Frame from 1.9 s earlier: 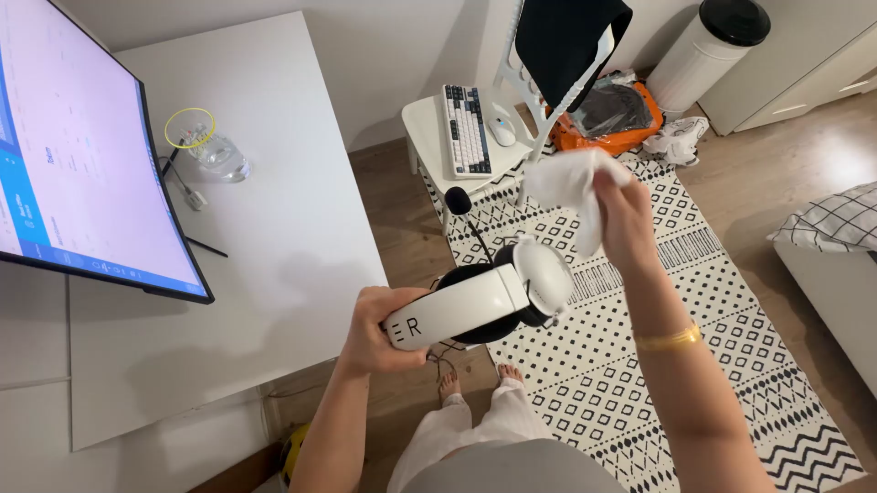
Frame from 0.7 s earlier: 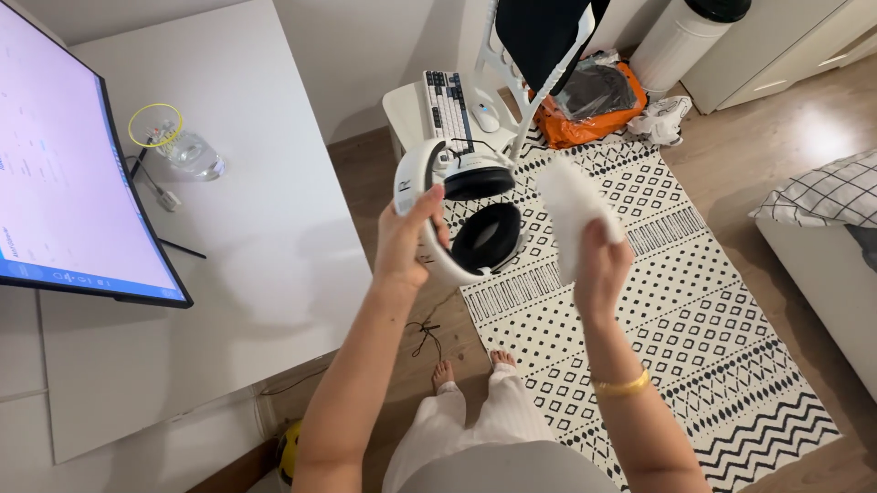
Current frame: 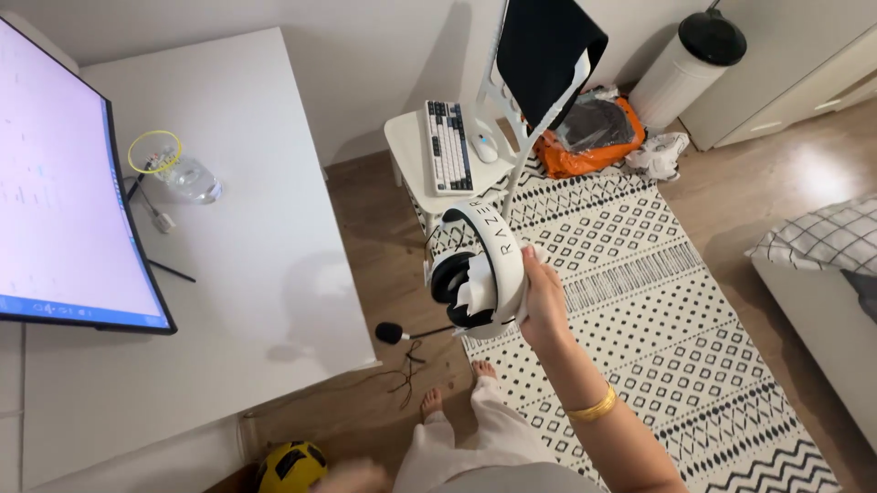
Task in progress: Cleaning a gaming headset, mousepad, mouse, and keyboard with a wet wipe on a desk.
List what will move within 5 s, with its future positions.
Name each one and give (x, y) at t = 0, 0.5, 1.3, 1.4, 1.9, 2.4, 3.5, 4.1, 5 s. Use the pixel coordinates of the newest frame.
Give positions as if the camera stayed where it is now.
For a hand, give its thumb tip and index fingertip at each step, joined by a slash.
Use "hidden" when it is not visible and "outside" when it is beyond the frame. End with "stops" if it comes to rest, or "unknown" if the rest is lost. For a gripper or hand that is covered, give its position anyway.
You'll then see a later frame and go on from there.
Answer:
white and black gaming headset: (482, 268) (506, 241) (493, 246) (494, 250) (474, 275) (467, 242) (473, 264) (453, 239) (465, 284)
white wet wipe: (482, 285) (505, 259) (488, 267) (489, 271) (556, 267) (514, 267) (572, 210) (495, 271) (457, 225)
left hand: (375, 489)/(369, 488) outside (568, 451)/(575, 450) (541, 452)/(551, 448) (448, 235)/(498, 224) (428, 204)/(495, 183) (428, 221)/(488, 214) (419, 212)/(462, 193) (405, 225)/(456, 206)
right hand: (532, 253)/(513, 252) (550, 221)/(530, 221) (537, 230)/(518, 229) (538, 232)/(517, 234) (564, 281)/(555, 266) (507, 299)/(493, 286) (594, 231)/(584, 211) (503, 296)/(468, 278) (487, 259)/(461, 235)

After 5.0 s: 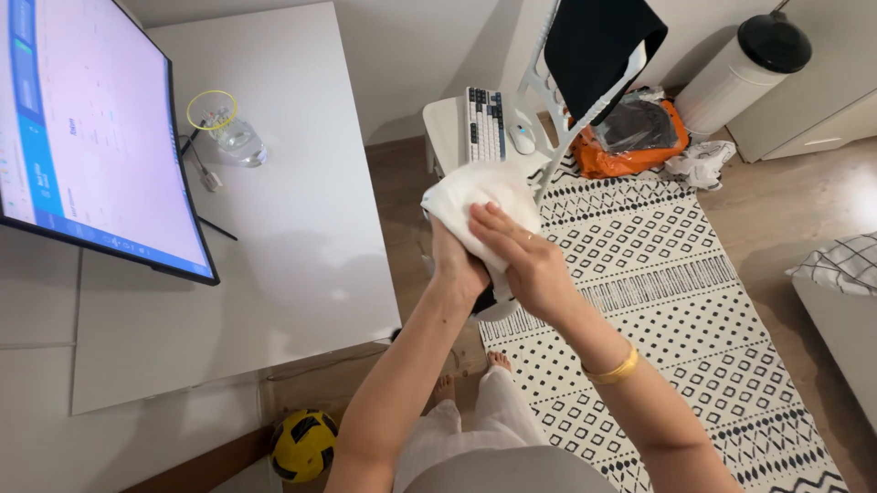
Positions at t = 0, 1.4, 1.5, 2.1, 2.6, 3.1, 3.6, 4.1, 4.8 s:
white and black gaming headset: (482, 267) (377, 295) (382, 292) (376, 268) (420, 290) (408, 316) (383, 342) (375, 328) (397, 272)
white wet wipe: (482, 205) (413, 156) (382, 115) (430, 265) (465, 248) (412, 302) (447, 320) (426, 319) (450, 284)
left hand: (428, 203)/(481, 189) (318, 290)/(351, 251) (324, 286)/(357, 244) (322, 274)/(349, 242) (290, 277)/(337, 250) (499, 392)/(498, 310) (315, 304)/(343, 311) (321, 285)/(349, 297) (360, 235)/(389, 242)
right hand: (509, 242)/(485, 215) (456, 136)/(422, 136) (446, 131)/(404, 110) (478, 289)/(444, 290) (473, 253)/(454, 241) (471, 294)/(450, 274) (472, 342)/(450, 322) (463, 350)/(443, 343) (485, 314)/(455, 305)

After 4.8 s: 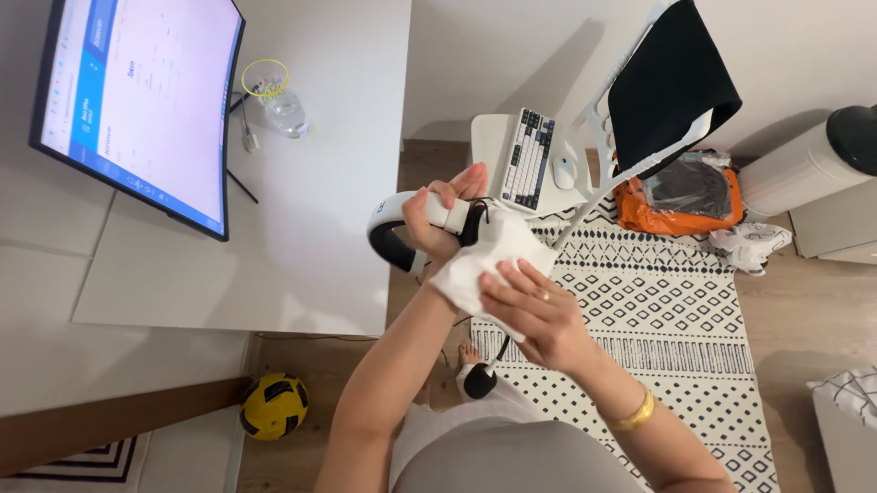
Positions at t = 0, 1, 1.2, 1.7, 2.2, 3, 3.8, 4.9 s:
white and black gaming headset: (441, 236) (507, 183) (502, 184) (502, 199) (472, 205) (333, 207) (294, 216) (434, 196)
white wet wipe: (493, 260) (576, 164) (564, 192) (553, 162) (555, 212) (417, 276) (399, 304) (494, 177)
left hand: (418, 189)/(443, 204) (432, 133)/(461, 147) (437, 142)/(466, 157) (433, 153)/(462, 171) (399, 146)/(427, 162) (275, 171)/(313, 169) (228, 179)/(274, 175) (406, 141)/(436, 157)
right hand: (518, 299)/(493, 282) (577, 203)/(568, 171) (565, 197)/(560, 181) (569, 189)/(555, 181) (558, 208)/(549, 199) (439, 257)/(430, 246) (416, 330)/(406, 316) (523, 207)/(501, 169)

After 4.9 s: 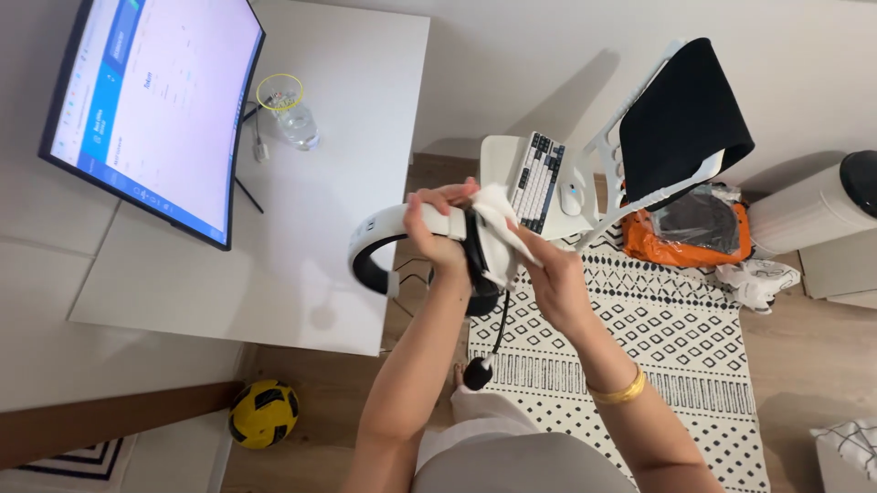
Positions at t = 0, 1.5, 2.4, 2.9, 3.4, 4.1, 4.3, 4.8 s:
white and black gaming headset: (438, 249) (462, 238) (431, 213) (424, 250) (388, 228) (410, 230) (405, 236) (413, 243)
white wet wipe: (500, 233) (500, 202) (514, 297) (434, 296) (440, 247) (462, 250) (460, 267) (488, 324)
left hand: (415, 196)/(443, 211) (521, 291)/(516, 289) (406, 265)/(400, 244) (399, 293)/(338, 253) (373, 279)/(304, 236) (385, 283)/(325, 237) (381, 278)/(322, 238) (393, 288)/(335, 237)
right hand: (527, 265)/(507, 227) (498, 228)/(513, 195) (536, 302)/(535, 286) (416, 329)/(398, 302) (460, 267)/(436, 245) (440, 297)/(461, 263) (449, 299)/(445, 277) (522, 326)/(512, 300)

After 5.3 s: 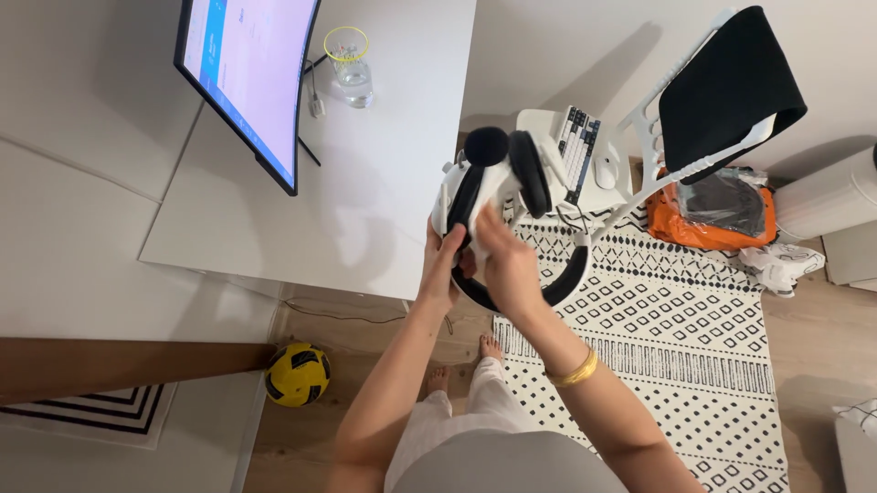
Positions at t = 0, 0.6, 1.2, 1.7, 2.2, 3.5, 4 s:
white and black gaming headset: (507, 212) (516, 221) (469, 189) (452, 218) (460, 222) (413, 190) (388, 215)
white wet wipe: (493, 192) (516, 163) (516, 248) (527, 179) (517, 167) (471, 236) (405, 238)
left hand: (462, 232)/(448, 207) (477, 242)/(452, 205) (457, 225)/(411, 178) (454, 247)/(413, 184) (462, 258)/(431, 191) (353, 218)/(385, 209) (349, 254)/(388, 231)
right hand: (501, 244)/(482, 205) (509, 217)/(510, 178) (553, 242)/(541, 236) (530, 203)/(512, 191) (500, 213)/(484, 184) (506, 268)/(486, 243) (456, 242)/(436, 239)

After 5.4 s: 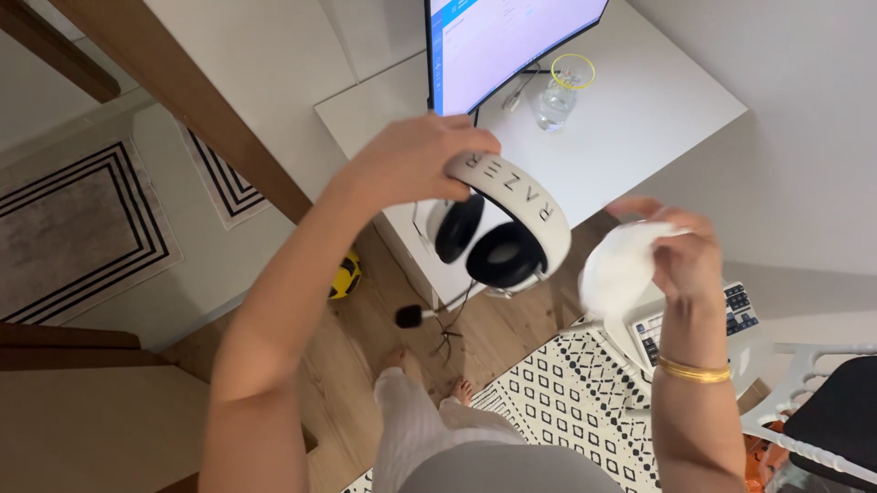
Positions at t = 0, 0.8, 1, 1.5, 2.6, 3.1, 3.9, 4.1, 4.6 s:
white and black gaming headset: (496, 226) outside outside outside outside outside outside hidden hidden
white wet wipe: (621, 271) (498, 117) (526, 122) (494, 132) (588, 284) (598, 223) (606, 213) (615, 220) (615, 237)
yellow-rimmed drinking glass: (562, 95) (562, 95) (562, 95) (562, 95) (562, 95) (533, 110) (610, 62) (617, 42) (612, 44)
left hand: (461, 200)/(494, 157) outside outside outside (524, 155)/(499, 120) (539, 144)/(489, 109) (614, 91)/(587, 47) (623, 69)/(594, 28) (623, 78)/(587, 37)
right hand: (662, 225)/(653, 225) (525, 71)/(513, 63) (551, 73)/(540, 65) (532, 114)/(518, 104) (612, 302)/(613, 282) (616, 232)/(616, 212) (624, 219)/(625, 209) (635, 226)/(636, 216) (633, 247)/(637, 239)

